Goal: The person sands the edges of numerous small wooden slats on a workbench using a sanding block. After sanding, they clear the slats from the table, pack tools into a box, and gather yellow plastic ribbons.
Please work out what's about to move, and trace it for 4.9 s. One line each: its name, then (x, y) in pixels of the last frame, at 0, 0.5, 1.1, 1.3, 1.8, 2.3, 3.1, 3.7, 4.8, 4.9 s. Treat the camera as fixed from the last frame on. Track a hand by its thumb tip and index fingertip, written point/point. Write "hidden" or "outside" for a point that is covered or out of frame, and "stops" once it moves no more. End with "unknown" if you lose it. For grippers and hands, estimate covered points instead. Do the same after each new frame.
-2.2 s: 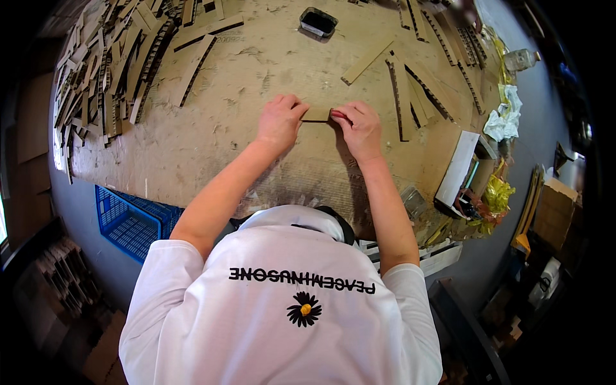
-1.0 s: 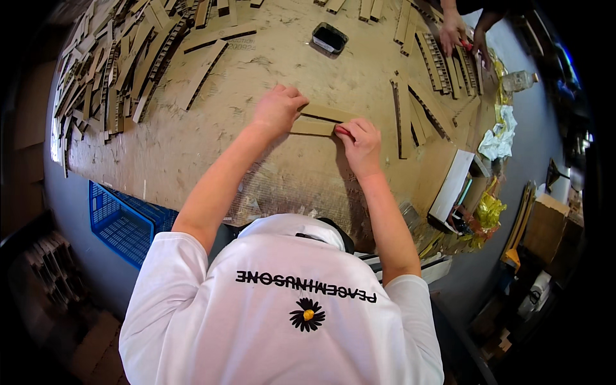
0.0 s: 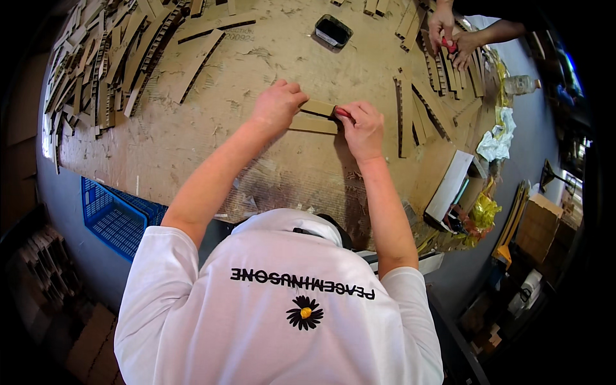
red hand stamp: (341, 113) (339, 112) (339, 112) (339, 112) (400, 183) (391, 187) (330, 126) (332, 124) (354, 143) (367, 161)
brown slat: (314, 125) (314, 125) (314, 125) (316, 123) (208, 63) stops
brown slat: (317, 108) (316, 108) (315, 107) (317, 106) (213, 63) stops
brown slat: (404, 116) (404, 116) (404, 116) (404, 116) (404, 116) (390, 98) (314, 128) (315, 128) (336, 128) (336, 128)
left hand: (297, 108)/(305, 101) (297, 108)/(304, 101) (297, 112)/(303, 98) (303, 122)/(307, 97) (295, 99)/(299, 77) (381, 138)/(386, 131) (306, 135)/(309, 122) (305, 136)/(310, 122) (370, 96)/(380, 90) (389, 105)/(402, 102)
right hand: (340, 115)/(340, 113) (339, 115)/(340, 112) (337, 114)/(340, 112) (336, 112)/(340, 109) (396, 181)/(399, 179) (387, 188)/(393, 185) (330, 129)/(332, 125) (331, 129)/(331, 126) (350, 147)/(355, 143) (362, 163)/(367, 159)

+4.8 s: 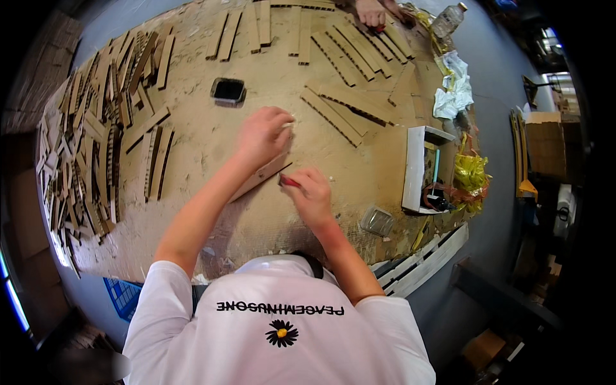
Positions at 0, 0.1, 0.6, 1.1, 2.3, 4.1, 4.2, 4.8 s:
red hand stamp: (288, 181) (308, 191) (347, 186) (337, 140) (332, 135) (330, 147) stops
brown slat: (332, 116) (336, 119) (333, 143) (314, 148) stops
brown slat: (346, 116) (346, 116) (336, 129) (314, 133) stops
left hand: (285, 131)/(290, 120) (311, 127)/(321, 117) (326, 156)/(336, 124) (306, 155)/(301, 123) (308, 154)/(303, 124) (309, 151)/(302, 123) unknown
right hand: (286, 186)/(288, 181) (305, 195)/(307, 189) (346, 190)/(348, 185) (337, 144)/(338, 139) (331, 136)/(333, 132) (327, 149)/(329, 147) stops

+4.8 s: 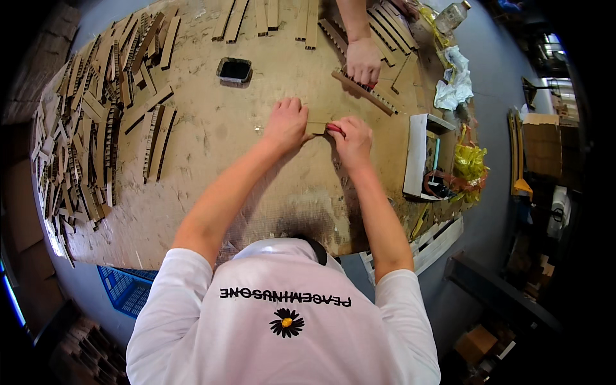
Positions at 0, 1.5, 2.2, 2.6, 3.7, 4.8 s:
red hand stamp: (333, 128) (367, 143) (445, 180) (392, 186) (362, 175) (440, 89)
clear plastic lid: hidden hidden (377, 205) (377, 205) (335, 157) (342, 158)
brown slat: (316, 128) (270, 136) stops
brown slat: (317, 116) (253, 121) stops
left hand: (309, 135)/(304, 111) (304, 195)/(309, 185) (262, 220)/(265, 214) (266, 217)/(269, 211) (333, 172)/(328, 143) (327, 170)/(343, 144)
right hand: (331, 130)/(334, 126) (365, 146)/(367, 141) (453, 186)/(455, 180) (401, 189)/(403, 182) (370, 179)/(371, 173) (443, 89)/(444, 88)

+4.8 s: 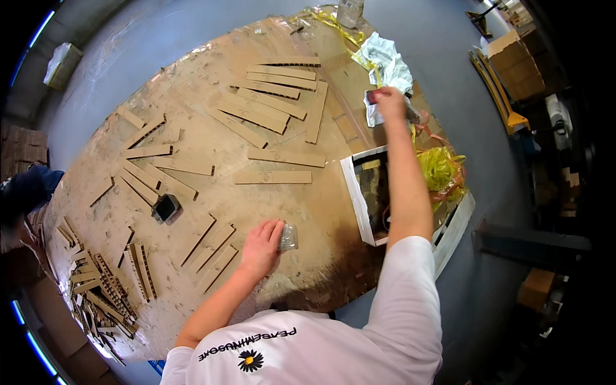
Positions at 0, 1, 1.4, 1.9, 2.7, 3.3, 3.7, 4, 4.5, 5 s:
black ink pad: (166, 207) (166, 207) (166, 207) (166, 207) (166, 207) (162, 188) (302, 127) stops
bundle of brown slats: (268, 98) (268, 98) (253, 116) (250, 121) (191, 194) (192, 262) (196, 254) (197, 251) (183, 251) (95, 281)
pair of brown slats: (279, 167) (279, 167) (279, 167) (279, 167) (279, 167) (279, 167) (279, 167) (236, 169) (163, 237) hidden
left hand: (280, 250)/(282, 223) (290, 246)/(279, 215) (241, 147)/(228, 148) (230, 113)/(234, 122) (192, 206)/(165, 191) (173, 268)/(163, 272) (180, 262)/(165, 265) (180, 259)/(163, 263) (163, 264)/(149, 257) (87, 306)/(80, 311)
right hand: (376, 95)/(378, 92) (314, 81)/(319, 56) (268, 86)/(280, 68) (272, 108)/(289, 103) (204, 210)/(193, 181) (182, 186)/(173, 171) (291, 166)/(285, 133) (257, 189)/(253, 167) (171, 258)/(184, 226) (84, 273)/(82, 251)

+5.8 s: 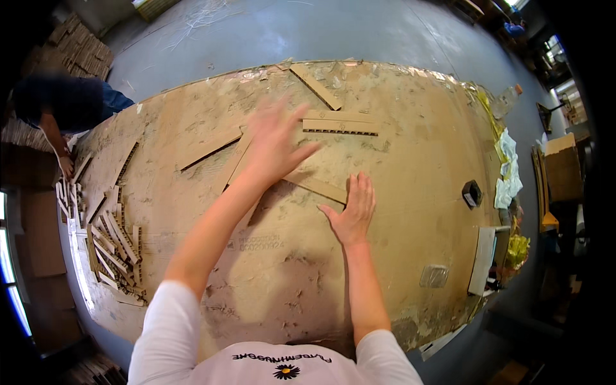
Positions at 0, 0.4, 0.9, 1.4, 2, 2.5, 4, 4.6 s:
bundle of brown slats: (114, 248) (114, 248) (114, 248) (114, 248) (99, 232) hidden hidden hidden
loose bunch of brown slats: (294, 154) (269, 158) (132, 191) (114, 221) (106, 217) hidden hidden hidden
brown slat: hidden (339, 140) (339, 140) (292, 141) (111, 198) hidden hidden hidden
left hand: (309, 148)/(297, 112) (320, 135)/(304, 115) (153, 193)/(143, 186) (158, 309)/(130, 315) (119, 249)/(101, 253) (296, 347)/(294, 346) (439, 285)/(436, 280) (499, 224)/(491, 219)
right hand: (324, 206)/(357, 175) (314, 207)/(347, 169) (164, 229)/(156, 199) (294, 155)/(296, 137) (132, 225)/(131, 209) (303, 354)/(311, 354) (510, 201)/(512, 199) (506, 209)/(505, 206)

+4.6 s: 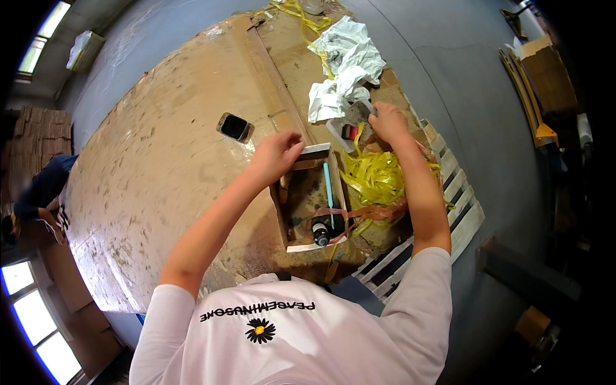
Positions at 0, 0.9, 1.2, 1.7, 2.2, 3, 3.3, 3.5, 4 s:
red hand stamp: (349, 132) (212, 163) (202, 180) (197, 183) stops
black ink pad: (233, 126) (232, 128) (233, 127) (237, 126) (237, 126) (242, 121) (261, 135) (306, 180) (326, 180)
clear plastic lid: (211, 223) (211, 223) (211, 223) (218, 212) (242, 126) (243, 119) (263, 132) (309, 179) (327, 179)
small translucent plastic case: (350, 125) (211, 155) (198, 174) (192, 179) stops
left hand: (303, 146)/(296, 142) (201, 168)/(201, 164) (188, 189)/(183, 188) (217, 223)/(209, 198) (232, 136)/(240, 113) (241, 134)/(241, 108) (262, 154)/(263, 121) (296, 190)/(306, 160) (319, 186)/(318, 157)
right hand: (372, 117)/(375, 113) (237, 121)/(243, 103) (234, 137)/(239, 128) (243, 125)/(248, 111) (251, 229)/(248, 222) (238, 256)/(235, 251) (272, 264)/(269, 258) (289, 268)/(286, 260) (297, 270)/(295, 264)

